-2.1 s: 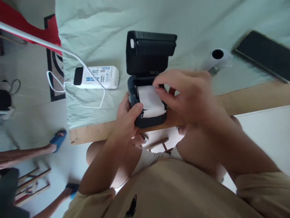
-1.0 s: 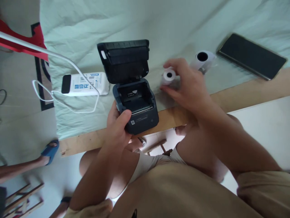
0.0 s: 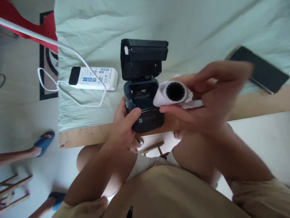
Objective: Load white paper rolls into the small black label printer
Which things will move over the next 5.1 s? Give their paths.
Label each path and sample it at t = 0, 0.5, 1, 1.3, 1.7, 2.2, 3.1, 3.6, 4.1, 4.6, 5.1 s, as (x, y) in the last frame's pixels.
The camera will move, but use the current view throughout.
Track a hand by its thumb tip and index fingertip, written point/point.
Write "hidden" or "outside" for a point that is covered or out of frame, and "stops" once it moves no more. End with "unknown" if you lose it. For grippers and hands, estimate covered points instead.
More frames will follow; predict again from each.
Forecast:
small black label printer: (144, 101) (143, 102) (144, 102) (148, 103) (149, 106) (146, 107) (148, 103) stops
white paper roll with wide black core: (181, 82) (145, 99) (145, 104) (149, 107) (154, 122) (152, 120) (149, 111) (147, 102) (215, 69) (201, 68) (196, 71)
left hand: (143, 105)/(138, 98) (142, 105)/(139, 97) (148, 113)/(134, 91) (150, 121)/(136, 90) (151, 125)/(135, 88) (141, 107)/(140, 94) (129, 93)/(139, 99) (141, 103)/(140, 96) (141, 108)/(138, 91) (144, 108)/(136, 90) (145, 109)/(136, 92)

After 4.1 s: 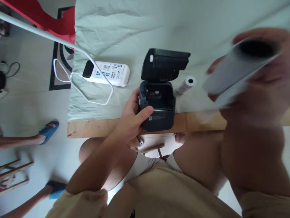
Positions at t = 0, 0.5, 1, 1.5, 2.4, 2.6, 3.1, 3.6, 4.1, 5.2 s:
white paper roll with narrow core: (186, 85) (186, 85) (186, 85) (182, 89) (184, 90) (193, 93) (158, 96) (160, 96) (161, 96) (163, 94)
white paper roll with wide black core: (240, 70) (215, 71) (208, 75) (217, 77) stops
left hand: (152, 104)/(149, 89) (155, 105)/(147, 88) (156, 106)/(146, 89) (154, 108)/(147, 89) (154, 109)/(145, 89) (154, 108)/(146, 88) (154, 110)/(147, 88) (153, 111)/(144, 88) stops
right hand: (212, 80)/(215, 55) (204, 83)/(210, 66) (198, 88)/(211, 61) (182, 97)/(182, 79) (185, 94)/(187, 75) (191, 101)/(193, 87) (163, 100)/(158, 103) (163, 101)/(165, 103) (164, 102)/(169, 105) (169, 101)/(172, 103)

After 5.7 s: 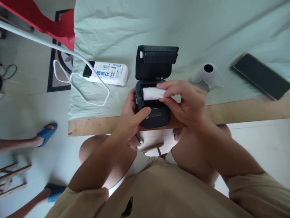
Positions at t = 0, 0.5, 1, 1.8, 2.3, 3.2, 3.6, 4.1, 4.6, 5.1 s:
white paper roll with narrow core: (155, 94) (155, 97) (156, 106) (156, 117) (156, 116) (157, 115) (156, 109) (155, 112) (158, 99) (165, 101)
right hand: (159, 97)/(162, 99) (161, 100)/(164, 103) (164, 109)/(168, 105) (158, 108)/(158, 87) (210, 86)/(213, 64) (229, 71)/(263, 52) (163, 101)/(164, 96) (162, 108)/(166, 91) (168, 87)/(168, 85) (169, 102)/(161, 86)

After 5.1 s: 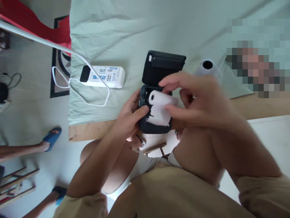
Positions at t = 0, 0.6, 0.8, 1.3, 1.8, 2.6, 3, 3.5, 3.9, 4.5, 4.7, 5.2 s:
white paper roll with narrow core: (162, 103) (193, 84) (189, 86) (180, 85) (173, 82) stops
white paper roll with wide black core: (207, 68) (207, 68) (207, 68) (207, 68) (205, 69) (157, 102) (153, 108) (153, 110) (156, 110) (159, 121) (159, 124) (155, 122)
left hand: (153, 104)/(149, 89) (152, 104)/(147, 91) (152, 105)/(147, 92) (152, 105)/(147, 92) (153, 105)/(147, 91) (152, 106)/(147, 89) (153, 109)/(147, 91) (157, 118)/(143, 85) (159, 123)/(138, 80) (158, 120)/(140, 82) (157, 123)/(140, 83) (152, 107)/(148, 92)
right hand: (167, 103)/(158, 87) (186, 81)/(183, 80) (175, 93)/(180, 88) (178, 96)/(180, 73) (192, 77)/(198, 59) (163, 101)/(161, 106) (152, 128)/(153, 114) (159, 125)/(164, 123) (173, 103)/(172, 79) (196, 82)/(193, 82) (164, 102)/(187, 109) (155, 107)/(182, 108)

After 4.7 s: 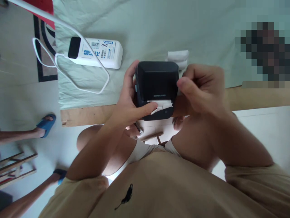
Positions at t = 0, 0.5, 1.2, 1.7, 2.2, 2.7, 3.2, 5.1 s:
small black label printer: (157, 89) (154, 88) (153, 87) (152, 86) (151, 86) (151, 86) (150, 85) (151, 81)
white paper roll with wide black core: (161, 105) (157, 104) (157, 102) (156, 100) (156, 100) (156, 100) (155, 99) (220, 38)
left hand: (157, 108)/(140, 61) (153, 89)/(148, 73) (147, 90)/(149, 70) (133, 75)/(149, 71) (136, 77)/(148, 71) (136, 76)/(148, 71) (127, 72)/(138, 77) (129, 70)/(141, 72)
right hand: (169, 80)/(192, 92) (156, 89)/(186, 93) (174, 77)/(178, 93) (166, 79)/(176, 94) (164, 81)/(173, 92) (165, 80)/(174, 92) (163, 81)/(177, 90) (200, 53)/(207, 44)

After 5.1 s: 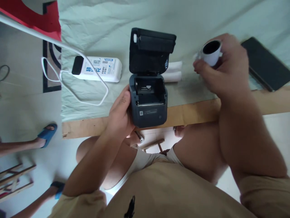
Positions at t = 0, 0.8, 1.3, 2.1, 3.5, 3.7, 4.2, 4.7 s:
small black label printer: (149, 94) (148, 95) (149, 95) (148, 95) (151, 99) stops
white paper roll with narrow core: (172, 75) (170, 76) (177, 92) (187, 82) (160, 88) (157, 92) (156, 93) (153, 95)
white paper roll with wide black core: (210, 54) (202, 61) stops
left hand: (128, 86)/(140, 86) (127, 87)/(139, 87) (128, 87)/(138, 88) (127, 86)/(138, 86) (147, 100)/(142, 82) (149, 104)/(144, 84) (148, 106)/(144, 85) (148, 107)/(143, 87)
right hand: (193, 67)/(199, 59) (173, 84)/(163, 79) (173, 93)/(170, 87) (180, 82)/(180, 81) (166, 97)/(162, 86) (165, 96)/(156, 90) (161, 95)/(159, 90) (159, 97)/(162, 94)

